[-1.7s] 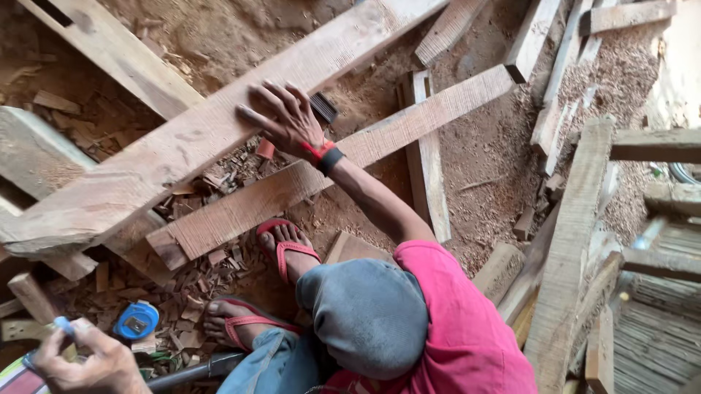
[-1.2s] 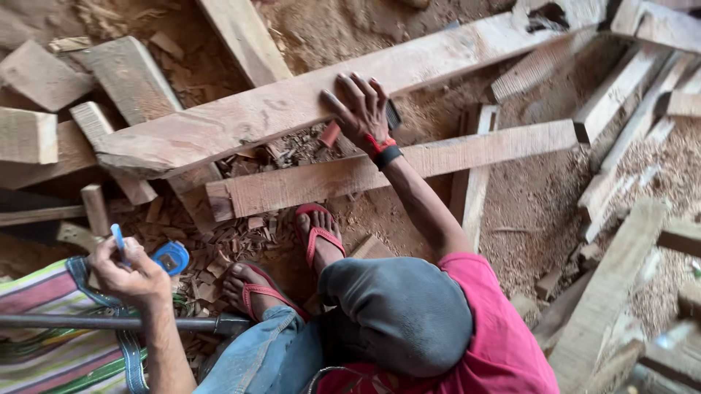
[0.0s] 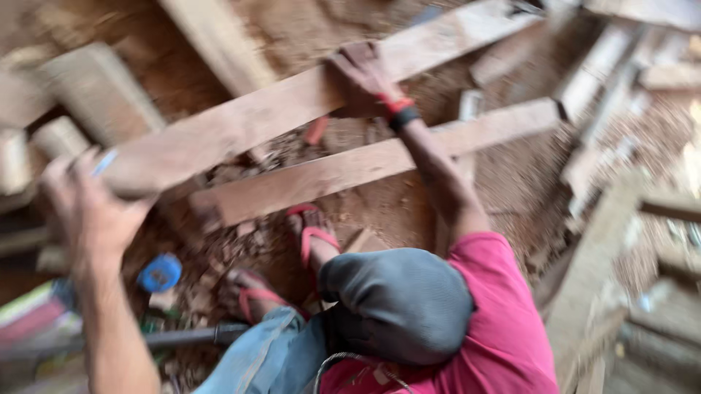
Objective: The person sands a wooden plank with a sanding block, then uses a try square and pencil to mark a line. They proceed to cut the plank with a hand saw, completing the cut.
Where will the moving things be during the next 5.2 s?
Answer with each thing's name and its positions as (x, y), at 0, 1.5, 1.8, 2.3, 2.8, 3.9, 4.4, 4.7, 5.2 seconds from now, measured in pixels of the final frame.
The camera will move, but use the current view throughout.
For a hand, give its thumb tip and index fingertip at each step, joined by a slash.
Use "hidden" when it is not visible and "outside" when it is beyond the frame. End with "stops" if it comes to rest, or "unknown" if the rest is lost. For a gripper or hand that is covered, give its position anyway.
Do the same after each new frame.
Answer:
long wooden plank with a knot hole: (312, 94) (335, 106) (354, 120) (516, 69) outside (161, 79) (147, 81) (151, 47) (146, 62)
blue pen: (104, 163) (135, 185) (132, 267) (259, 289) outside (113, 192) (134, 193) (167, 203) (192, 173)
short narrow wooden block: (62, 140) (62, 140) (62, 140) (62, 140) (62, 140) (62, 140) (62, 140) (112, 165) (150, 146)
left hand: (157, 197)/(95, 165) (177, 224)/(117, 173) (165, 271)/(101, 249) (281, 296)/(226, 269) outside (97, 178)/(66, 185) (131, 178)/(105, 184) (150, 186)/(112, 191) (183, 153)/(138, 148)
right hand: (333, 116)/(327, 55) (457, 44)/(453, 35) (480, 47)/(482, 14) unknown

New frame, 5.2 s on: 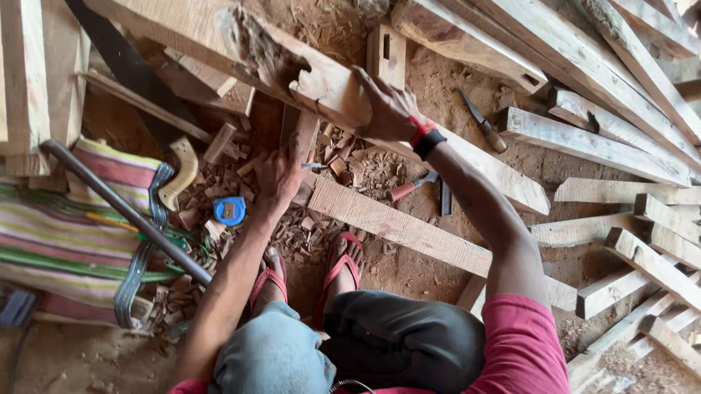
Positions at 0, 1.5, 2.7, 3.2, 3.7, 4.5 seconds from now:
blue pen: (310, 166) (306, 164) (232, 210) (250, 210) (293, 208) (272, 192)
metal try square: (446, 197) (446, 197) (446, 197) (440, 187) (439, 194) (335, 119)
left hand: (315, 150)/(296, 127) (315, 159)/(298, 125) (242, 215)/(237, 211) (252, 212)/(249, 210) (309, 214)/(303, 185) (299, 189)/(296, 178)
right hand: (355, 132)/(356, 62) (357, 134)/(365, 79) (377, 215)/(389, 199) (418, 198)/(428, 193) (454, 209)/(449, 196) (367, 74)/(373, 49)

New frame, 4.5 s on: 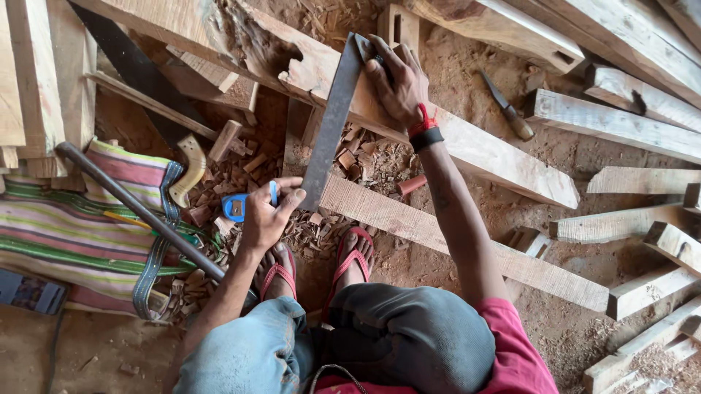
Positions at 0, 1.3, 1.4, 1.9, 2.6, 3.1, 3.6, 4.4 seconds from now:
long wooden plank with a knot hole: (315, 74) (315, 74) (315, 74) (315, 74) (315, 74) (329, 83) (321, 97) (302, 117)
blue pen: (273, 194) (285, 90) (308, 79) (326, 81) (327, 85) (278, 16) (281, 31) (261, 127)
metal try square: (335, 115) (337, 117) (337, 117) (336, 113) (335, 117) (376, 113) (496, 35) (357, 98)
left hand: (300, 190)/(298, 177) (303, 90)/(305, 73) (323, 82)/(321, 65) (337, 92)/(341, 73) (342, 88)/(340, 71) (281, 93)/(286, 17) (275, 81)/(282, 46) (264, 129)/(272, 111)
right hand: (370, 63)/(376, 34) (371, 65)/(381, 47) (370, 64)/(382, 44) (363, 64)/(380, 41) (367, 63)/(381, 40) (419, 49)/(421, 36) (519, 89)/(506, 85) (340, 183)/(352, 155)

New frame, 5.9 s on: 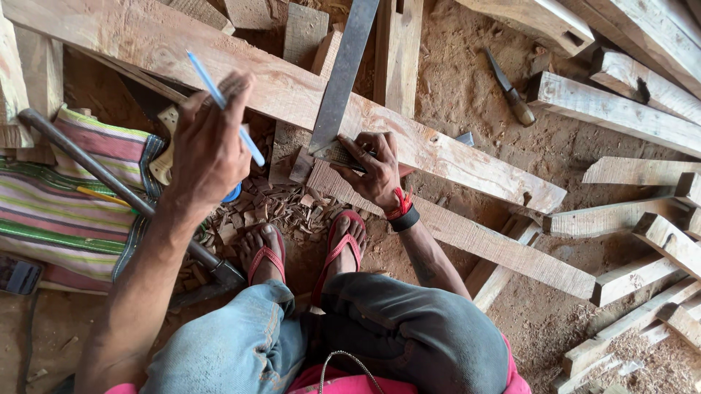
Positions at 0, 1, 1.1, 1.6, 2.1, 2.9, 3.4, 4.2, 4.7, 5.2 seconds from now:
long wooden plank with a knot hole: (296, 96) (296, 96) (296, 96) (294, 100) (305, 85) (288, 76) (306, 36) (304, 83) (300, 84) (292, 81)
blue pen: (225, 107) (289, 162) (282, 131) (199, 6) outside outside outside (187, 40) stops
metal try square: (343, 77) (341, 77) (339, 77) (445, 69) (451, 57) outside outside (476, 11) (342, 111) (327, 136)
left hand: (249, 124)/(247, 88) (306, 157)/(302, 139) (303, 134)/(300, 108) (189, 63)/(208, 23) (186, 38)/(206, 8) (188, 27)/(207, 3) outside (192, 39)/(205, 26) (198, 58)/(197, 26) (195, 66)/(197, 32)
right hand: (333, 169)/(341, 136) (331, 171)/(340, 138) (330, 170)/(340, 138) (388, 139)/(415, 124) (402, 116)/(428, 103) (342, 27)/outside (328, 11)/outside (488, 57)/(480, 48) (404, 57)/(405, 44) (357, 73)/(365, 46)

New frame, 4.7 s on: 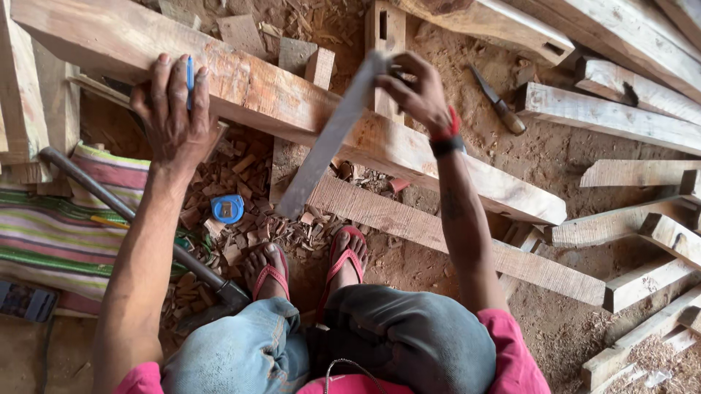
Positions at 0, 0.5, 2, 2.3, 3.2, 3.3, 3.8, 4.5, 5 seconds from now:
blue pen: (189, 77) (190, 78) (314, 82) (324, 113) (287, 164) (283, 173) (258, 217) (105, 191) (113, 181)
metal try square: (334, 131) (321, 156) (317, 159) (316, 158) (324, 150) (335, 153) (282, 171) (122, 171) (142, 167)
left hand: (200, 92)/(198, 64) (197, 100)/(198, 69) (323, 87)/(323, 76) (325, 115)/(323, 112) (290, 178)/(280, 185) (289, 183)/(291, 189) (272, 229)/(250, 207) (166, 202)/(133, 195) (316, 153)/(291, 126)
right hand: (388, 79)/(389, 67) (344, 96)/(351, 71) (344, 95)/(350, 74) (343, 95)/(350, 75) (356, 94)/(360, 81) (366, 100)/(371, 83) (335, 160)/(343, 116) (402, 182)/(412, 118) (392, 182)/(405, 119)

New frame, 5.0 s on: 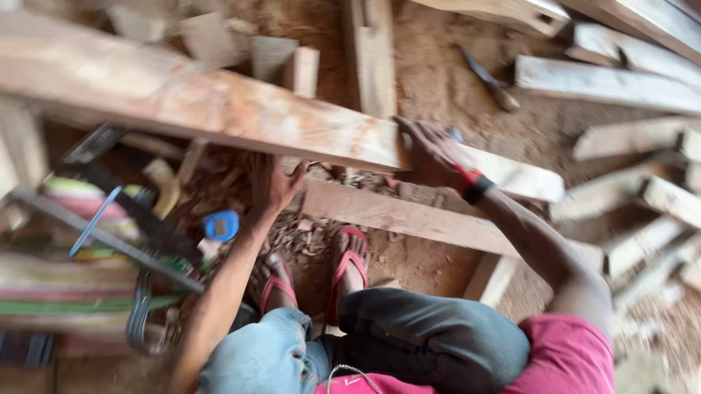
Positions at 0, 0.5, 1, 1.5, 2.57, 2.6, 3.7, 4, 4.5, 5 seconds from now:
long wooden plank with a knot hole: (279, 118) (315, 126) (277, 84) (292, 70) (305, 58) (307, 56) (301, 77) stops
short narrow wooden block: (301, 77) (298, 82) (297, 123) stops
hand saw with a pale handle: (148, 164) (148, 164) (148, 164) (148, 164) (1, 175) outside (291, 251) (292, 203) (312, 127) (310, 85)
wooden marking gauge: (159, 147) (159, 147) (159, 147) (159, 147) (10, 217) outside (100, 262) stops
left hand: (308, 159)/(277, 134) (305, 139)/(280, 118) (309, 136)/(280, 113) (300, 125)/(291, 109) (105, 197)/(83, 189) (100, 203)/(74, 195) (285, 271)/(269, 246) (296, 250)/(275, 229) (305, 209)/(287, 182) (306, 171)/(292, 144)
right hand: (391, 184)/(399, 116) (393, 170)/(389, 113) (402, 139)/(397, 76) (400, 131)/(397, 71) (393, 126)/(403, 63) (393, 126)/(401, 64) (355, 135)/(365, 47) (307, 123)/(317, 40) (309, 115)/(317, 44) (311, 116)/(318, 44)

